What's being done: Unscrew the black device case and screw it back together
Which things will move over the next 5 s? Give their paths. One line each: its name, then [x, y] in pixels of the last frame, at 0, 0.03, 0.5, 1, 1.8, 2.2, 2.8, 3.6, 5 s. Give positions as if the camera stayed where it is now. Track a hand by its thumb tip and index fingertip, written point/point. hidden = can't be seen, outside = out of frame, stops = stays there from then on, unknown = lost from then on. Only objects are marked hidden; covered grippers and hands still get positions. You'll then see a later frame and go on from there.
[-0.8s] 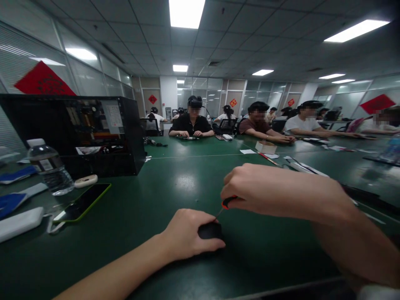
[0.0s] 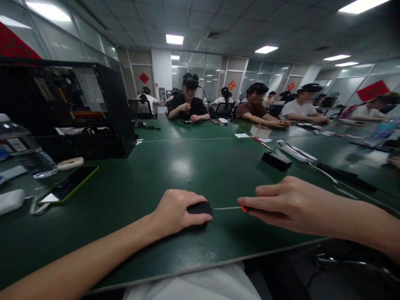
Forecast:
orange and black screwdriver: [245, 208] [245, 207] [235, 195] [220, 194] [215, 178] [212, 181] [216, 181] [207, 190] [199, 188]
black case base with green circuit board: [201, 214] [201, 214] [200, 214] [200, 216] [194, 216] [193, 215] [193, 215] [193, 215] [186, 206]
black case lid: [199, 208] [199, 207] [198, 205] [199, 206] [193, 204] [193, 203] [193, 202] [193, 203] [187, 194]
left hand: [210, 217]/[207, 205] [210, 217]/[207, 205] [211, 216]/[206, 201] [210, 216]/[206, 200] [193, 212]/[194, 198] [194, 212]/[196, 199] [194, 213]/[196, 198] [195, 214]/[195, 197] [191, 196]/[191, 191]
right hand: [253, 210]/[238, 208] [253, 210]/[238, 207] [234, 203]/[237, 201] [218, 204]/[223, 190] [211, 182]/[217, 170] [210, 186]/[218, 175] [212, 187]/[222, 178] [204, 192]/[213, 186] [200, 192]/[204, 192]

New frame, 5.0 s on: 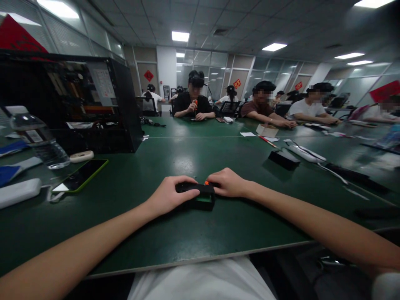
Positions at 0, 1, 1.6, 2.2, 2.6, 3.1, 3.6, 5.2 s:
orange and black screwdriver: [208, 183] [204, 174] stops
black case base with green circuit board: [199, 202] [199, 202] [192, 198] [314, 172] [323, 178] [323, 178] [323, 178] [310, 176]
black case lid: [196, 189] [185, 182] [185, 182] [193, 186] [203, 187] [206, 187] [328, 167] [314, 172]
left hand: [199, 191]/[198, 186] [186, 178]/[182, 179] [183, 179]/[184, 182] [192, 177]/[191, 180] [196, 188]/[199, 177] [196, 191]/[202, 180] [200, 198]/[207, 196] [200, 207]/[208, 212]
right hand: [207, 188]/[210, 188] [206, 177]/[204, 175] [193, 211]/[183, 190] [309, 175]/[313, 160] [247, 164]/[240, 165] [214, 185]/[206, 187] [328, 171]/[327, 167] [315, 175]/[306, 169]

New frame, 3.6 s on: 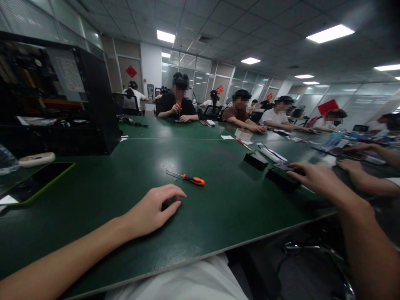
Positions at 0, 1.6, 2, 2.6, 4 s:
orange and black screwdriver: [189, 178] [189, 178] [189, 178] [189, 178] [200, 165]
black case base with green circuit board: [283, 179] [275, 177] [273, 177] [280, 184] hidden
black case lid: [288, 168] [278, 173] [275, 171] [282, 177] hidden
closed black device case: [255, 161] [255, 161] [255, 161] [253, 160] [176, 197]
left hand: [179, 203]/[186, 201] [178, 212]/[186, 217] [179, 212]/[187, 217] [176, 212]/[187, 208] [185, 201]/[186, 190]
right hand: [288, 172]/[287, 169] [279, 175]/[272, 170] [276, 175]/[274, 174] [258, 162]/[264, 159] [196, 163]/[198, 159]

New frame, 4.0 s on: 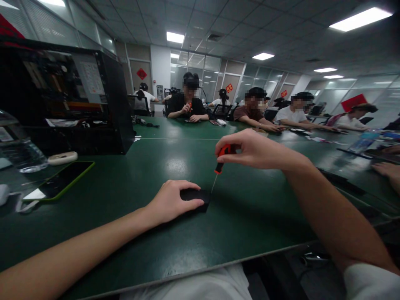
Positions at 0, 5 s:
left hand: [202, 203]/[201, 191] [63, 162]/[48, 163]

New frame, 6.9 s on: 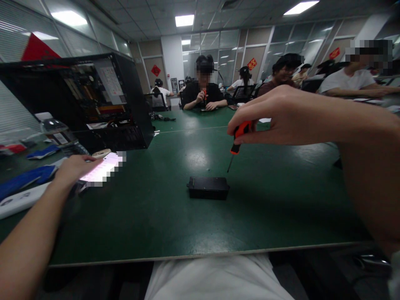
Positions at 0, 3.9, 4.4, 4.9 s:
orange and black screwdriver: [236, 147] [232, 148] [226, 151] [226, 152]
smartphone in green case: hidden [102, 168] [106, 167] [111, 165]
right hand: [237, 139]/[229, 139] [235, 139]/[229, 138] [225, 147]/[219, 144] [223, 147]/[217, 148]

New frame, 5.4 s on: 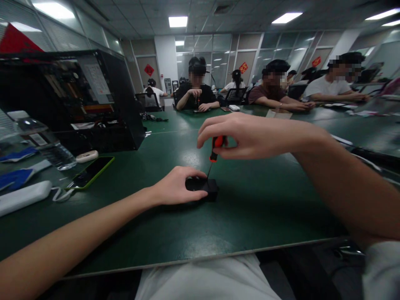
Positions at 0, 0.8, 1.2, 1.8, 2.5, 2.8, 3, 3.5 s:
orange and black screwdriver: [214, 155] [212, 156] [210, 151] [219, 145] [217, 144] [214, 146] [213, 150] [212, 151]
closed black device case: [202, 188] [203, 188] [202, 186] [211, 176] stops
left hand: [207, 196]/[210, 181] [204, 193]/[205, 179] [203, 193]/[204, 180] [213, 186]/[215, 173] stops
right hand: [213, 154]/[200, 155] [213, 157]/[199, 157] [208, 154]/[199, 158] [220, 144]/[215, 147] [216, 147]/[209, 147] [215, 146]/[210, 148] [212, 152]/[209, 154] [213, 152]/[210, 156]

